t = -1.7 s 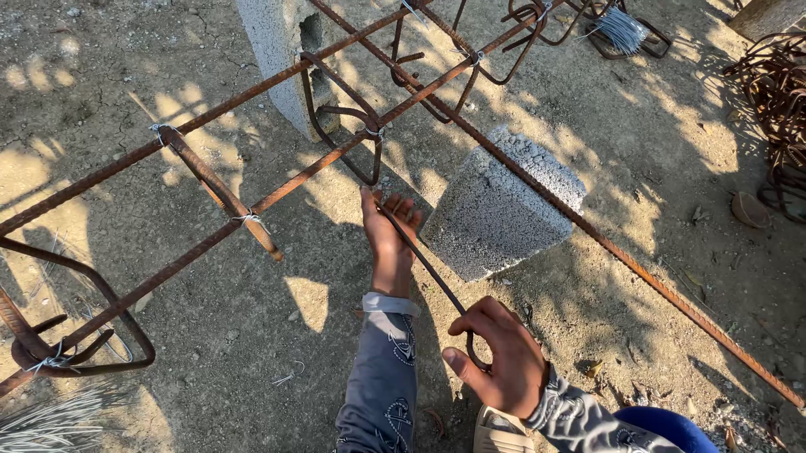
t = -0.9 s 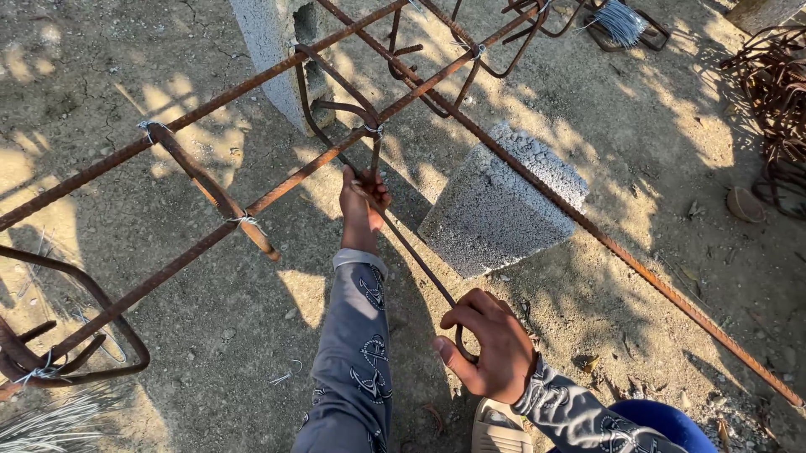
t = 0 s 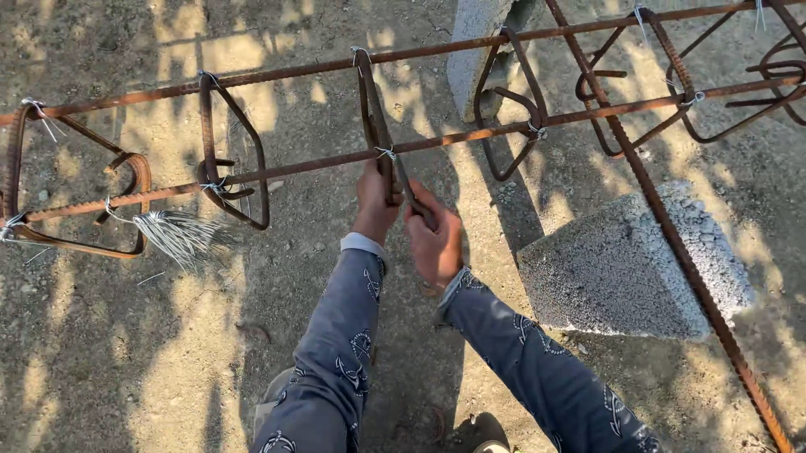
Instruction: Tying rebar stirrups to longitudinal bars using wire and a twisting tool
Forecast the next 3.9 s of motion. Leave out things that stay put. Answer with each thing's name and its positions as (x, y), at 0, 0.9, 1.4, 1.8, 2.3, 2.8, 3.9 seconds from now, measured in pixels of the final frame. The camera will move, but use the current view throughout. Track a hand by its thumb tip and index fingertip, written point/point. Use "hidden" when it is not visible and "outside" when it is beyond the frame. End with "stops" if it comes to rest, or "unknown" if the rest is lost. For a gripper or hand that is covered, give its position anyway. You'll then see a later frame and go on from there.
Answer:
bent steel wire-twisting hook with loop handle: (407, 186) (425, 206) (311, 152) (308, 178) (289, 168) (289, 168) (296, 164)
left hand: (368, 160)/(387, 169) (316, 211)/(317, 215) (269, 178)/(257, 188) (265, 160)/(270, 159) (276, 162)/(272, 151) (283, 161)/(272, 142) (281, 159)/(272, 140)
right hand: (409, 221)/(410, 185) (416, 239)/(431, 214) (312, 220)/(321, 176) (320, 238)/(320, 195) (325, 218)/(312, 178) (322, 214)/(311, 179) (332, 213)/(321, 179)

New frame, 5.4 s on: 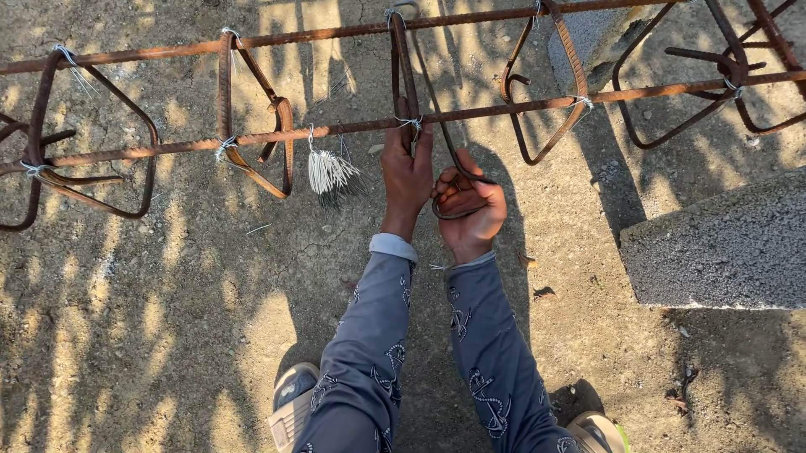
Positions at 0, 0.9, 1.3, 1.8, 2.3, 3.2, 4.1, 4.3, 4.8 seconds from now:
bent steel wire-twisting hook with loop handle: (443, 130) (430, 129) (446, 129) (438, 141) (435, 141) (437, 140) (434, 143) (439, 140) (433, 136)
right hand: (482, 185)/(464, 150) (475, 188)/(454, 157) (474, 191)/(460, 153) (474, 195)/(455, 162) (475, 197)/(455, 163) (467, 198)/(455, 166) stops

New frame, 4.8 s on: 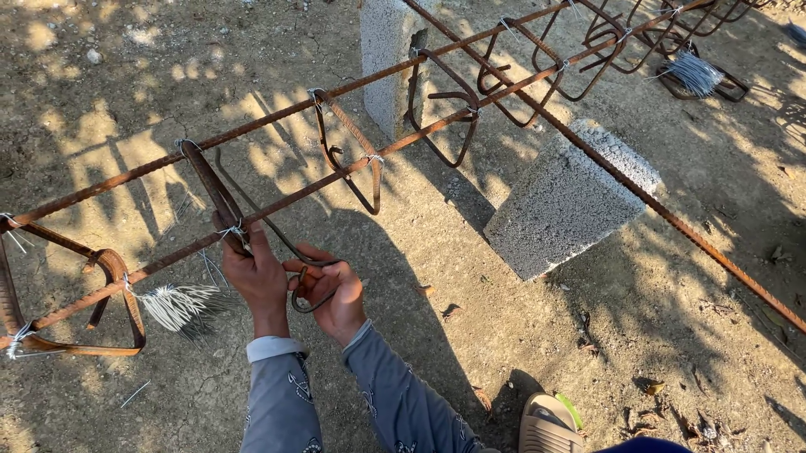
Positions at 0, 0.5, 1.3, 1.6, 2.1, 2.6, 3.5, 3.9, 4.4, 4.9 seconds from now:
bent steel wire-twisting hook with loop handle: (271, 226) (279, 214) (278, 213) (283, 216) (284, 214) (278, 218) (274, 215) (277, 220) (276, 220) (291, 213)
left hand: (245, 225)/(247, 216) (254, 229)/(249, 218) (256, 228)/(250, 217) (254, 227)/(250, 217) (254, 228)/(247, 214) (248, 225)/(247, 212) (250, 221)/(229, 204) (249, 219)/(251, 214) stops
right hand: (328, 271)/(301, 245) (334, 266)/(304, 237) (337, 266)/(309, 238) (349, 260)/(317, 235) (342, 263)/(313, 237) (345, 258)/(315, 237) (339, 258)/(310, 234) (341, 256)/(310, 234) (339, 257)/(309, 233) (335, 261)/(311, 231)

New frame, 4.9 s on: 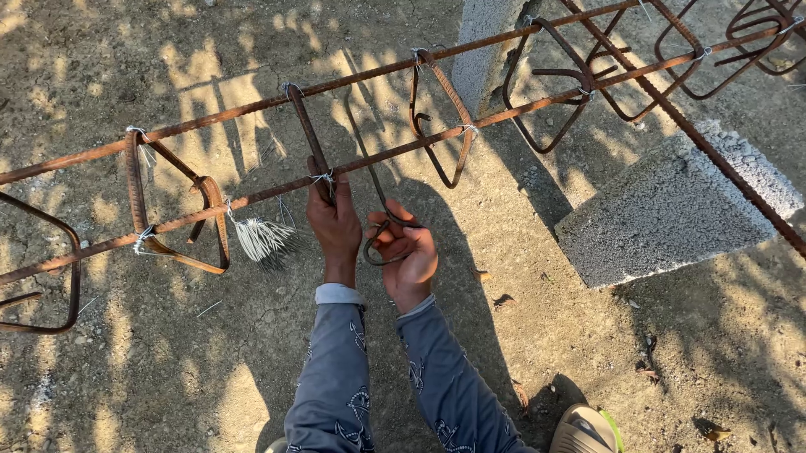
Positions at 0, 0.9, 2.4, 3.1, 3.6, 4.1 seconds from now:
bent steel wire-twisting hook with loop handle: (374, 179) (357, 188) (379, 176) (359, 184) (360, 189) (368, 180)
right hand: (408, 233)/(389, 200) (404, 233)/(379, 206) (412, 229)/(393, 203) (405, 233)/(387, 217) (407, 231)/(389, 221) (415, 225)/(394, 215)

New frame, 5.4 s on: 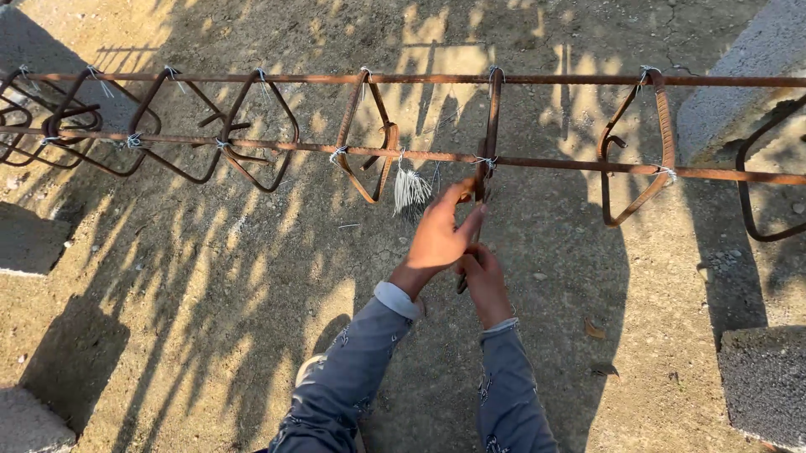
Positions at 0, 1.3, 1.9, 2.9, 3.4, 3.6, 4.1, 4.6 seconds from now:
bent steel wire-twisting hook with loop handle: (474, 239) (398, 203) (409, 205) (406, 185) (410, 224) (396, 241) (403, 239) (393, 225)
left hand: (485, 209)/(474, 180) (395, 110)/(374, 147) (411, 123)/(409, 155) (408, 137)/(390, 172) (401, 144)/(379, 168) (399, 142)/(377, 165) (401, 141)/(378, 167) (399, 140)/(380, 171)
right hand: (463, 255)/(457, 256) (395, 227)/(386, 218) (396, 242)/(399, 230) (373, 212)/(377, 216) (387, 261)/(389, 261) (390, 271)/(388, 272) (399, 274)/(397, 273) (395, 268)/(394, 254)

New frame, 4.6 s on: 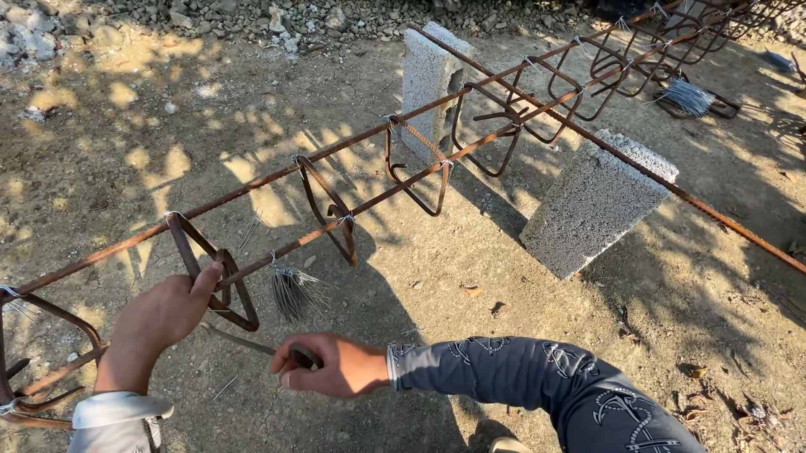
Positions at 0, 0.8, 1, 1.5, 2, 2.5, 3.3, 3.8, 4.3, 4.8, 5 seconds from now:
bent steel wire-twisting hook with loop handle: (259, 349) (277, 332) (300, 345) (286, 346) (314, 368) (278, 343) (283, 330) (314, 356) (287, 329) (278, 316) (274, 334)
right hand: (290, 386)/(279, 374) (294, 385)/(284, 367) (293, 380)/(290, 363) (291, 381)/(287, 365) (299, 388)/(302, 385) (291, 389)/(276, 365) (295, 392)/(283, 372) (302, 376)/(298, 372) (300, 376)/(285, 355) (292, 378)/(283, 358) (293, 396)/(284, 374)

